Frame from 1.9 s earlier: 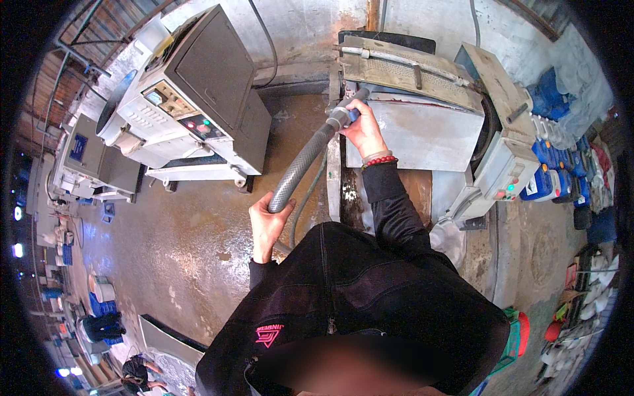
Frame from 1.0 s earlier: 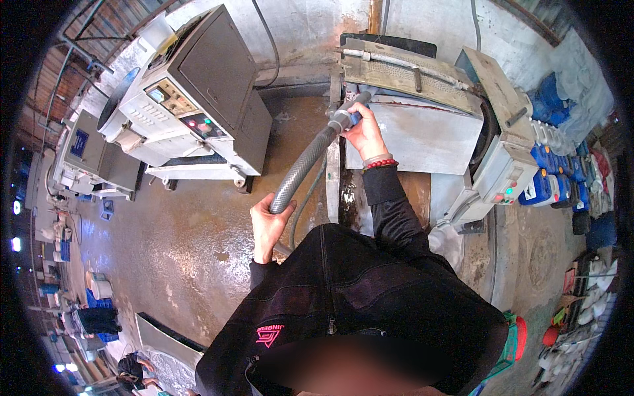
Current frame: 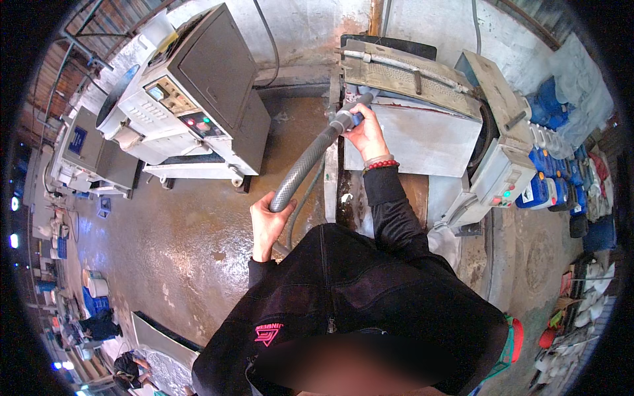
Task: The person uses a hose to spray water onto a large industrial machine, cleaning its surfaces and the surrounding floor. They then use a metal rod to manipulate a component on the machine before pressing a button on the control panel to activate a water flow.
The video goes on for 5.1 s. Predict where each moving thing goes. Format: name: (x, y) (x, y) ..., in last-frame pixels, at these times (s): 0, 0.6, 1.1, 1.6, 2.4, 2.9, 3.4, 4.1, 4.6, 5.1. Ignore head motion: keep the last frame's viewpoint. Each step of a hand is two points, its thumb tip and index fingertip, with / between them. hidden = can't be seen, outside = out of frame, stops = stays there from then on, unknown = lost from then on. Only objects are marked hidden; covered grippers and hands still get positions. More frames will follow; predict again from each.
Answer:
grey braided hose with blue valve: (309, 156) (309, 157) (312, 156) (316, 157) (322, 158) (323, 159) (330, 162) (339, 163) (327, 167) (322, 179)
left hand: (293, 202)/(285, 204) (293, 202)/(284, 206) (295, 202)/(288, 204) (298, 203)/(290, 206) (303, 204)/(295, 209) (305, 205)/(297, 209) (313, 208)/(303, 209) (322, 206)/(313, 206) (314, 214)/(304, 217) (315, 228)/(307, 232)
right hand: (353, 108)/(351, 106) (354, 108)/(352, 107) (357, 109)/(353, 107) (361, 108)/(359, 106) (368, 111)/(365, 109) (367, 111)/(365, 109) (372, 114)/(370, 110) (384, 116)/(382, 112) (366, 115)/(364, 112) (351, 121)/(348, 116)

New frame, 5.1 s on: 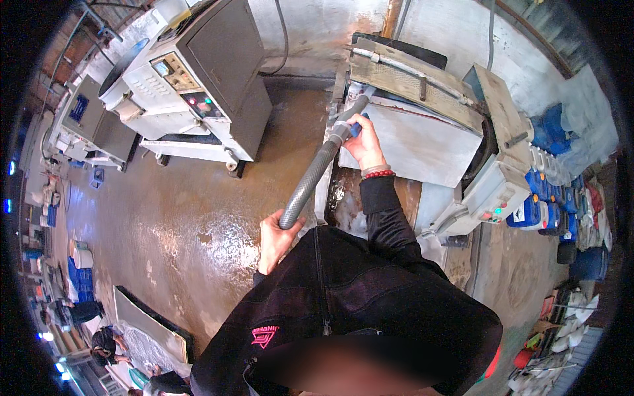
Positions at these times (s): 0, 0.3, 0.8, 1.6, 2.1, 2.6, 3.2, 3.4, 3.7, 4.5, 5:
grey braided hose with blue valve: (314, 172) (316, 170) (325, 168) (337, 158) (338, 154) (346, 154) (332, 167) (334, 169) (340, 169) (334, 166) (321, 164)
left hand: (302, 220)/(294, 224) (306, 219)/(299, 221) (309, 215)/(302, 212) (315, 204)/(309, 200) (316, 199)/(311, 192) (325, 199)/(318, 193) (314, 208)/(308, 203) (314, 207)/(308, 203) (319, 205)/(313, 201) (314, 205)/(309, 201) (305, 204)/(299, 198)
right hand: (351, 118)/(348, 113) (353, 115)/(348, 110) (365, 116)/(362, 114) (374, 107)/(367, 103) (376, 102)/(367, 102) (381, 104)/(372, 103) (374, 116)/(369, 113) (377, 116)/(373, 114) (389, 119)/(385, 116) (381, 115)/(375, 113) (362, 108)/(356, 105)

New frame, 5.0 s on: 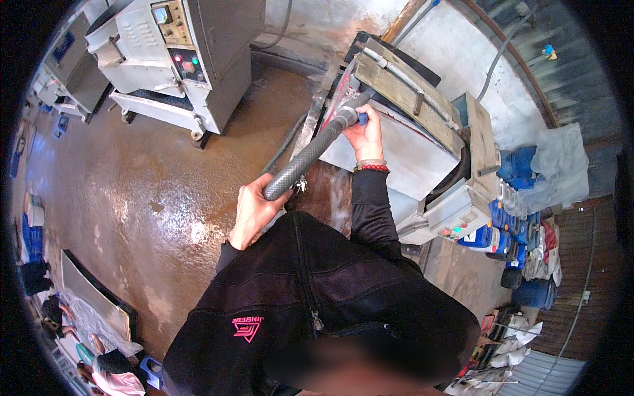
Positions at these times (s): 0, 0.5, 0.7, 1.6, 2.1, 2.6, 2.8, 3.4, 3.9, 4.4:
left hand: (287, 194)/(280, 186) (285, 203)/(281, 186) (282, 201)/(279, 186) (271, 174)/(273, 160) (282, 178)/(282, 166) (277, 182)/(279, 168) (271, 187)/(271, 173) (271, 184)/(271, 156) (270, 187)/(270, 160) unknown
right hand: (361, 107)/(354, 103) (355, 109)/(348, 104) (357, 112)/(353, 106) (370, 117)/(369, 115) (385, 129)/(384, 125) (371, 120)/(369, 116) (362, 116)/(360, 113) (358, 108)/(356, 105) (358, 108)/(355, 105) (353, 105)/(350, 102)

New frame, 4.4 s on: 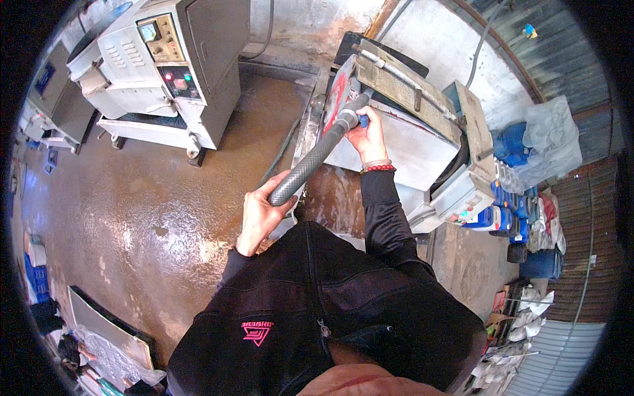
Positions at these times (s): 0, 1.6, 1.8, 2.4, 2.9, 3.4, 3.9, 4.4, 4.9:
grey braided hose with blue valve: (311, 159) (321, 164) (316, 165) (314, 159) (314, 157) (317, 148) (323, 126) (312, 117) (306, 115)
right hand: (361, 109)/(357, 106) (371, 115)/(363, 110) (365, 113)/(360, 109) (366, 109)/(361, 105) (366, 108)/(358, 105) (375, 105)/(360, 103) (382, 158)/(368, 156) (376, 288)/(370, 289) (345, 285)/(344, 283)

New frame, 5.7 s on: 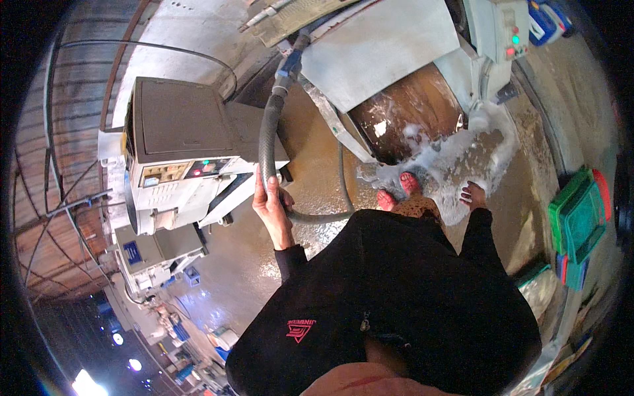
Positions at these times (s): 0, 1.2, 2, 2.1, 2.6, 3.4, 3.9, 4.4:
right hand: (470, 184)/(468, 181) (467, 173)/(465, 172) (466, 177)/(466, 178) (465, 174)/(463, 175) (444, 158)/(443, 150) (371, 192)/(374, 183) (383, 164)/(387, 168) (460, 182)/(458, 185)

